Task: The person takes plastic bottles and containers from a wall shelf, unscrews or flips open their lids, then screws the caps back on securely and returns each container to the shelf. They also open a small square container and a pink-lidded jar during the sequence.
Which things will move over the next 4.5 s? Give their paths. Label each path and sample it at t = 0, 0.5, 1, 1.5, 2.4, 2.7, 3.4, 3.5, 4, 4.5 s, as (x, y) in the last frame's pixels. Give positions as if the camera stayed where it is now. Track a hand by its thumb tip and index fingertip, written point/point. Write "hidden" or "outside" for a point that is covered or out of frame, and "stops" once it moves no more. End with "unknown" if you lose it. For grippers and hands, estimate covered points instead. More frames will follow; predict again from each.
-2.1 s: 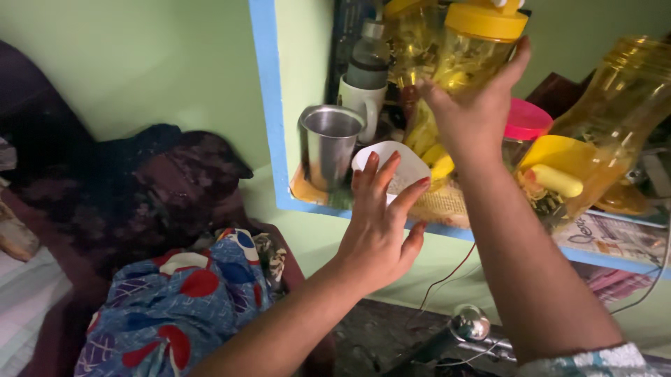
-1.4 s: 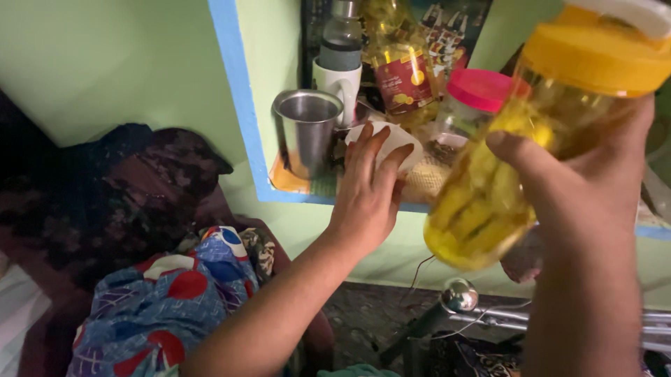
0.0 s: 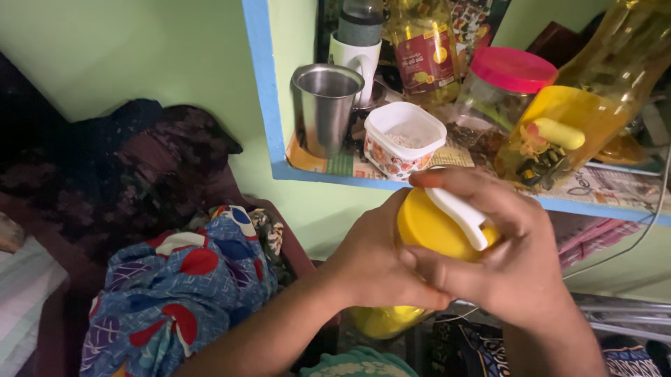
clear yellow bottle with yellow pieces inside: (414, 278) (418, 291) (409, 274) (405, 272) (404, 270) (407, 272) stops
yellow screw lid with white flip cap: (449, 223) (457, 243) (443, 224) (444, 224) (444, 218) (444, 220) (447, 220) stops
left hand: (447, 300)/(439, 207) (446, 321)/(463, 222) (449, 290)/(441, 189) (446, 287)/(432, 193) (446, 282)/(422, 176) (448, 282)/(426, 183) (449, 282)/(427, 182) (448, 282)/(425, 184) (453, 284)/(432, 180) (454, 286)/(431, 183)
right hand: (424, 259)/(427, 187) (448, 299)/(420, 210) (481, 229)/(458, 178) (494, 233)/(446, 199) (482, 235)/(458, 182) (469, 233)/(448, 183) (442, 232)/(445, 187) (446, 233)/(449, 196) (467, 215)/(470, 169) (489, 227)/(453, 178)

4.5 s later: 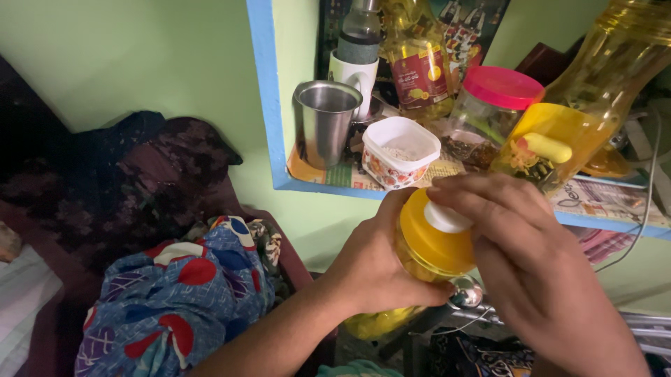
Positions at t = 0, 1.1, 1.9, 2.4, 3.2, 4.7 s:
clear yellow bottle with yellow pieces inside: (407, 283) (412, 283) (411, 279) (414, 276) (453, 241) (442, 246)
yellow screw lid with white flip cap: (443, 228) (448, 230) (447, 225) (450, 219) (511, 162) (481, 172)
left hand: (448, 294)/(424, 195) (451, 291)/(423, 194) (453, 288)/(425, 191) (457, 285)/(428, 187) (521, 247)/(474, 129) (500, 248)/(447, 148)
right hand: (479, 236)/(445, 190) (444, 245)/(437, 200) (458, 238)/(458, 183) (468, 233)/(462, 185) (556, 155)/(558, 121) (525, 165)/(567, 115)

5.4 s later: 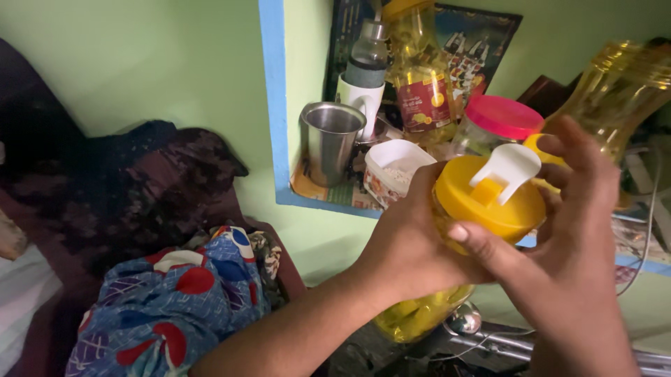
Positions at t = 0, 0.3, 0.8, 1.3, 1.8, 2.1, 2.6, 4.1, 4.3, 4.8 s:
clear yellow bottle with yellow pieces inside: (446, 267) (447, 268) (447, 268) (462, 268) (468, 270) (460, 262) (455, 245) (450, 251) stops
yellow screw lid with white flip cap: (490, 197) (492, 194) (495, 194) (503, 196) (507, 198) (496, 193) (495, 184) (484, 184) stops
left hand: (509, 269)/(460, 164) (504, 273)/(456, 166) (504, 270)/(458, 171) (519, 266)/(469, 171) (517, 268)/(465, 174) (508, 259)/(465, 168) (509, 247)/(471, 157) (492, 244)/(465, 177) stops
right hand: (464, 227)/(563, 129) (482, 227)/(571, 129) (488, 240)/(583, 134) (492, 239)/(579, 136) (492, 246)/(570, 134) (489, 229)/(541, 136) (484, 223)/(522, 155) (471, 209)/(510, 151) (476, 209)/(506, 153) (474, 209)/(505, 153)

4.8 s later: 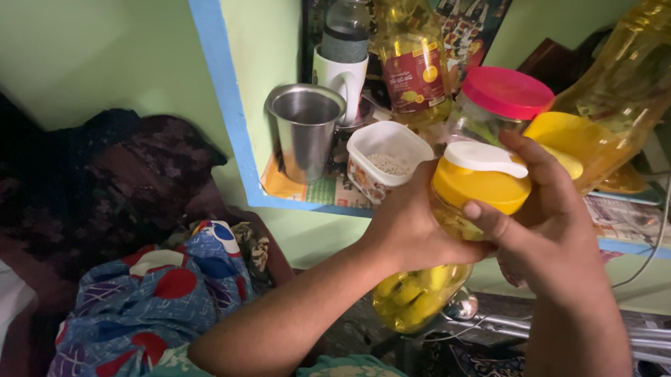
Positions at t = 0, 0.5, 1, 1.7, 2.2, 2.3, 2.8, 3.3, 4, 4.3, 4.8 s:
right hand: (472, 209)/(507, 141) (466, 212)/(505, 138) (467, 205)/(532, 127) (481, 213)/(551, 129) (478, 212)/(550, 130) (476, 212)/(552, 128) (469, 212)/(554, 125) (468, 213)/(556, 124) (463, 209)/(541, 126) (470, 216)/(537, 132) (468, 220)/(528, 137)

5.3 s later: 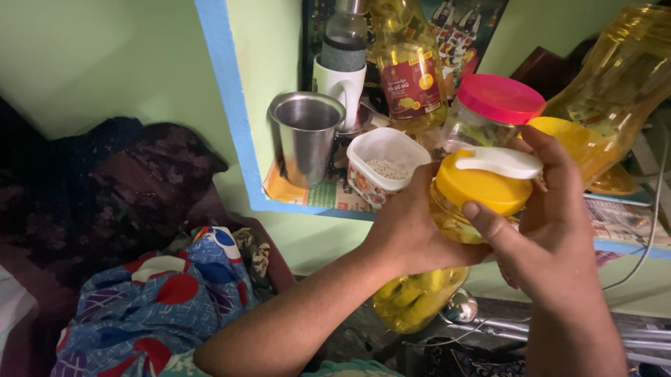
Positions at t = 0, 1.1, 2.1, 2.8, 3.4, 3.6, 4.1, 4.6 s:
clear yellow bottle with yellow pieces inside: (440, 260) (442, 259) (588, 219) (622, 130) (533, 114) (508, 108) (498, 97) (498, 97)
yellow screw lid with white flip cap: (484, 181) (529, 180) (643, 146) (617, 139) stops
left hand: (493, 254)/(452, 172) (488, 253)/(450, 166) (590, 220)/(530, 101) (600, 107)/(526, 1) (560, 75)/outside (535, 71)/outside (493, 52)/outside (408, 16)/outside
right hand: (474, 213)/(531, 137) (492, 208)/(574, 141) (594, 152)/outside (630, 160)/outside (620, 173)/(664, 153) (623, 175)/(668, 155) (601, 173)/outside (370, 180)/(395, 126)

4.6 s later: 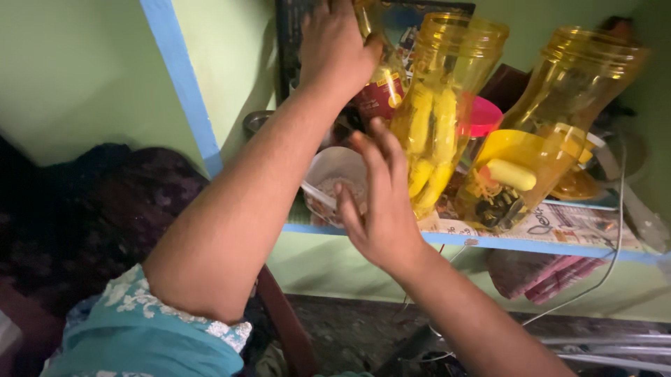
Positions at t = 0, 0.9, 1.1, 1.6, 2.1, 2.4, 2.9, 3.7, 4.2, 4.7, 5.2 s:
yellow bottle with red label and yellow lid: (377, 73) (379, 65) (382, 62) (388, 52) (343, 28) (290, 31) (364, 160) (425, 268) (411, 271) (405, 262) (397, 268)
left hand: (374, 36)/outside (396, 10)/outside (397, 7)/outside (408, 4)/outside outside outside (395, 107)/outside (461, 298)/(432, 194) (446, 306)/(431, 204) (429, 310)/(430, 206) (420, 319)/(431, 221)
right hand: (342, 186)/(358, 135) (358, 116)/(384, 77) (359, 116)/(381, 76) (393, 89)/(394, 56) (353, 84)/(396, 22) (357, 123)/(405, 25) (386, 250)/(445, 100) (426, 256)/(462, 178) (418, 262)/(440, 211) (423, 292)/(450, 254) (416, 299)/(448, 269)

